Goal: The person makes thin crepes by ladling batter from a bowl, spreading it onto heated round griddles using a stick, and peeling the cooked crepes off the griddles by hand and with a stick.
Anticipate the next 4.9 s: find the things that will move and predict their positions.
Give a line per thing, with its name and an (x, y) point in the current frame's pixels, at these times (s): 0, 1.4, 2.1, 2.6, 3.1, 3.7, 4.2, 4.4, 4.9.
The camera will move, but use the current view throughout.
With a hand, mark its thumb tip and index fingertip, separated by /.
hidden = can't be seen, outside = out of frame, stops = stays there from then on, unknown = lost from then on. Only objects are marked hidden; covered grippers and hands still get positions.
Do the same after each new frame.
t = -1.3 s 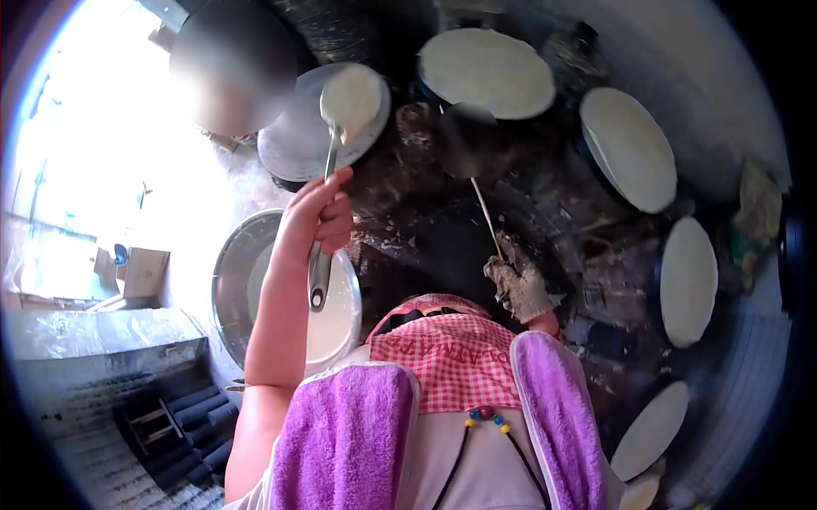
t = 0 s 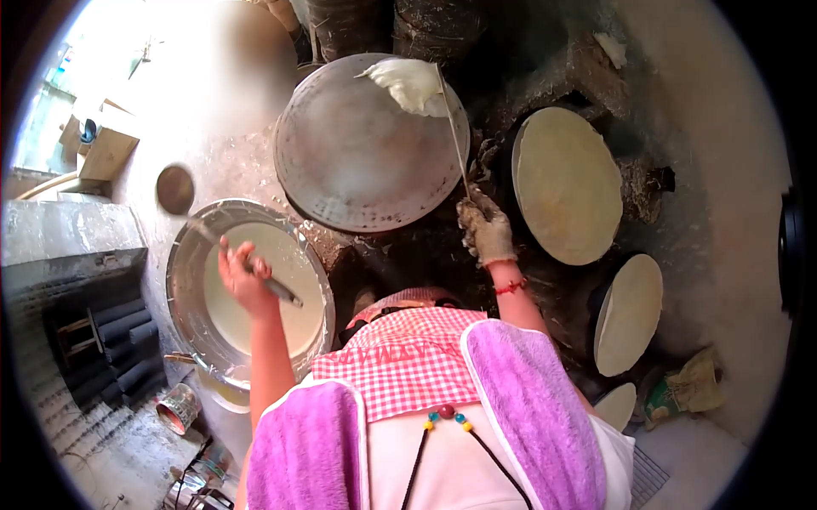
metal ladle: (207, 232) (214, 376) (203, 325) (233, 245) (327, 260) (224, 311) (221, 359) (231, 353) (264, 343)
flat wooden spreading stick: (453, 134) (375, 138) (348, 124) (382, 150) (387, 192) (312, 198) (430, 173) (434, 173) (442, 108)
left hand: (236, 252)/(230, 237) (244, 374)/(235, 365) (233, 335)/(228, 323) (260, 290)/(241, 271) (346, 314)/(329, 286) (251, 340)/(249, 318) (243, 374)/(243, 358) (254, 369)/(253, 351) (280, 360)/(283, 342)
right hand: (460, 199)/(459, 182) (446, 160)/(429, 144) (423, 130)/(408, 114) (459, 163)/(448, 147) (480, 232)/(468, 206) (340, 254)/(337, 252) (465, 230)/(462, 239) (467, 232)/(469, 231) (453, 151)/(456, 163)

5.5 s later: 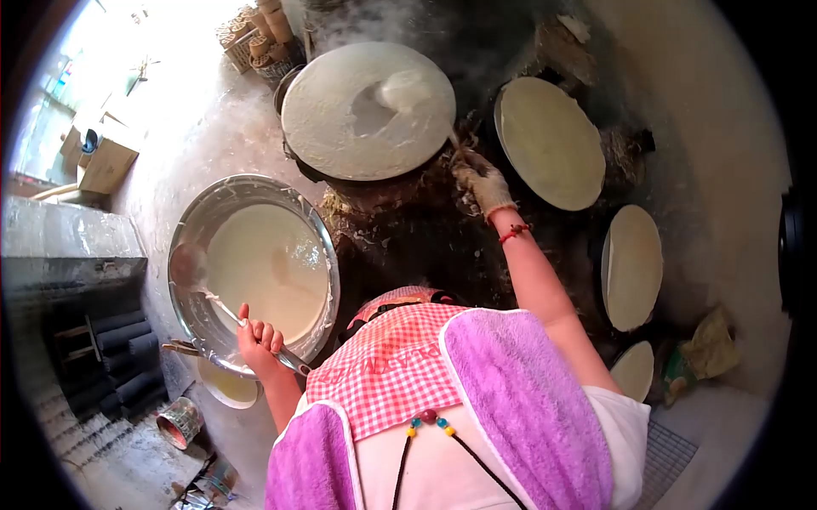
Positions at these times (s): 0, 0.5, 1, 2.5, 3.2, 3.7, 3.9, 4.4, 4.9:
metal ladle: (222, 306) (230, 307) (316, 225) (239, 256) (581, 234) (563, 200) (538, 178) (404, 171) (446, 168)
flat wooden spreading stick: (442, 117) (430, 96) (451, 144) (394, 215) (680, 315) (647, 293) (640, 237) (600, 154) (516, 127)
left hand: (245, 320)/(246, 306) (255, 323)/(255, 308) (331, 250)/(338, 234) (219, 277)/(247, 266) (556, 259)/(575, 260) (545, 220)/(561, 221) (517, 200)/(536, 199) (379, 210)/(410, 199) (406, 199)/(438, 196)
right hand: (449, 173)/(450, 152) (447, 146)/(444, 137) (468, 188)/(464, 171) (426, 282)/(432, 252) (646, 328)/(645, 329) (618, 332)/(619, 329) (606, 265)/(603, 263) (580, 198)/(580, 201) (501, 203)/(500, 199)

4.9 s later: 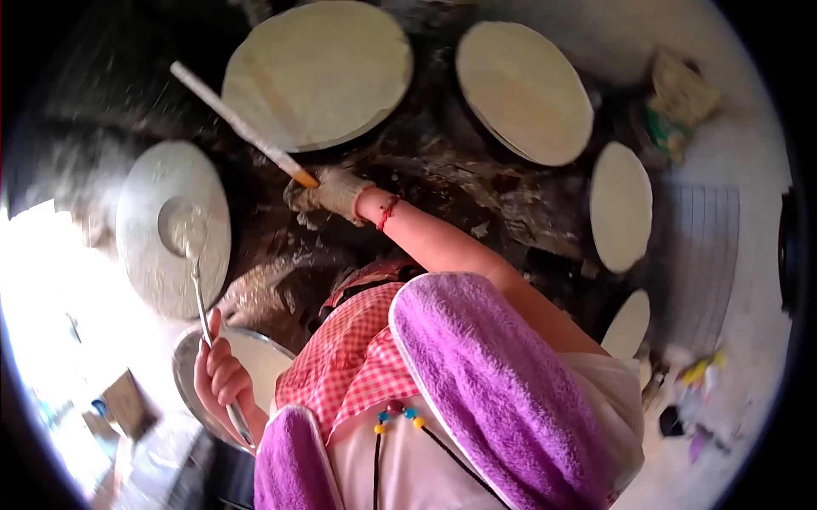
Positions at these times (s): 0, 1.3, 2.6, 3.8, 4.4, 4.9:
metal ladle: (198, 283) (430, 123) (261, 349) (492, 337) (632, 374) (645, 375)
flat wooden spreading stick: (243, 125) (567, 16) outside (709, 418) (695, 356) (688, 348)
thin round crepe: (525, 92) (517, 88) (546, 48) (626, 394) (658, 387) (646, 375)
left hand: (200, 345)/(216, 309) (416, 203)/(451, 158) (279, 375)/(293, 355) (463, 362)/(491, 358) (619, 395)/(627, 392) (642, 394)/(637, 385)
right hand: (297, 199)/(302, 188) (568, 55)/(569, 43) outside (679, 421)/(681, 414) (659, 397)/(661, 394) (654, 381)/(660, 373)

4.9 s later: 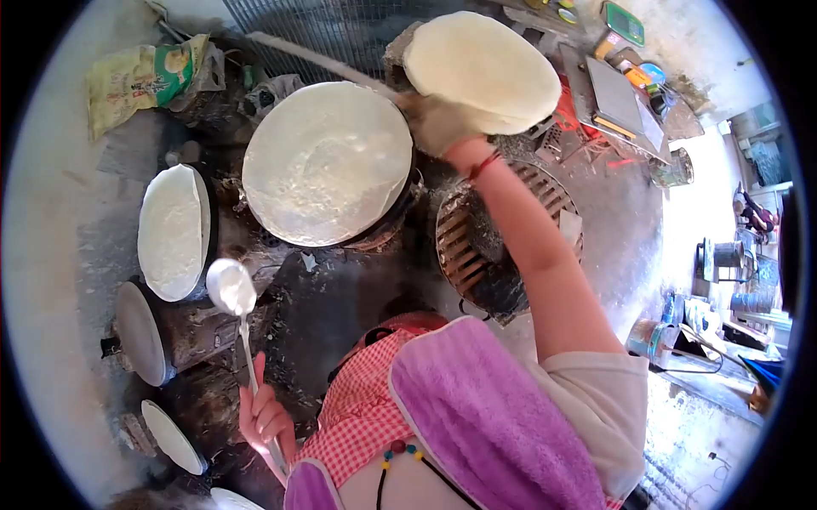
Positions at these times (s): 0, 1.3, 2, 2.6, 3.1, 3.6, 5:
metal ladle: (246, 342) (208, 407) (233, 479) (202, 470) (205, 475) (209, 483) (242, 449)
flat wooden spreading stick: (329, 65) (220, 425) (242, 486) (208, 478) (212, 481) (218, 487) (263, 468)
dark greasy wiping rag: hidden (342, 287) (147, 372) (133, 367) (142, 345) (120, 340) (371, 345)
left hand: (240, 388)/(258, 357) (216, 428)/(213, 420) (247, 493)/(235, 485) (213, 487)/(202, 478) (217, 490)/(206, 483) (223, 493)/(211, 486) (256, 471)/(251, 464)
right hand: (407, 128)/(399, 110) (299, 285)/(299, 268) (159, 367)/(152, 367) (145, 364)/(142, 364) (155, 334)/(147, 333) (127, 331)/(124, 329) (311, 384)/(300, 369)

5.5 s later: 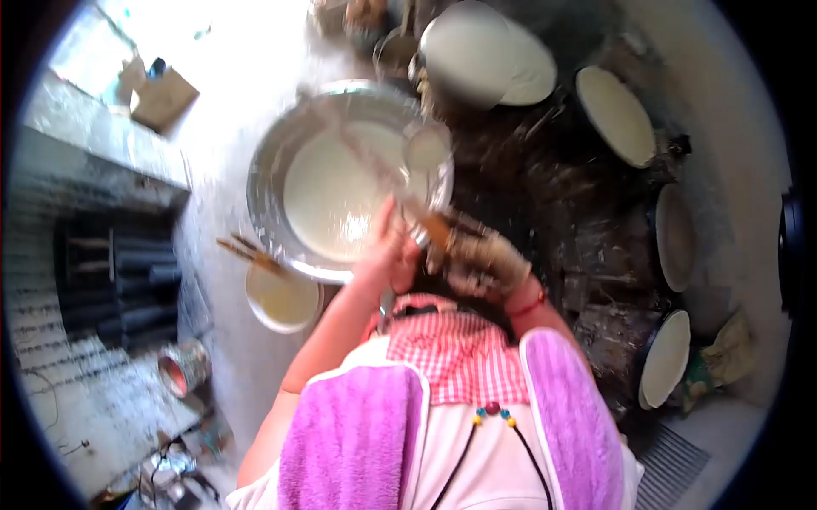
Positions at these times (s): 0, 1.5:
metal ladle: (411, 210) (375, 108)
flat wooden spreading stick: (389, 182) (435, 113)
left hand: (397, 223)/(404, 210) (376, 132)/(402, 125)
right hand: (469, 249)/(446, 220) (506, 186)/(485, 149)

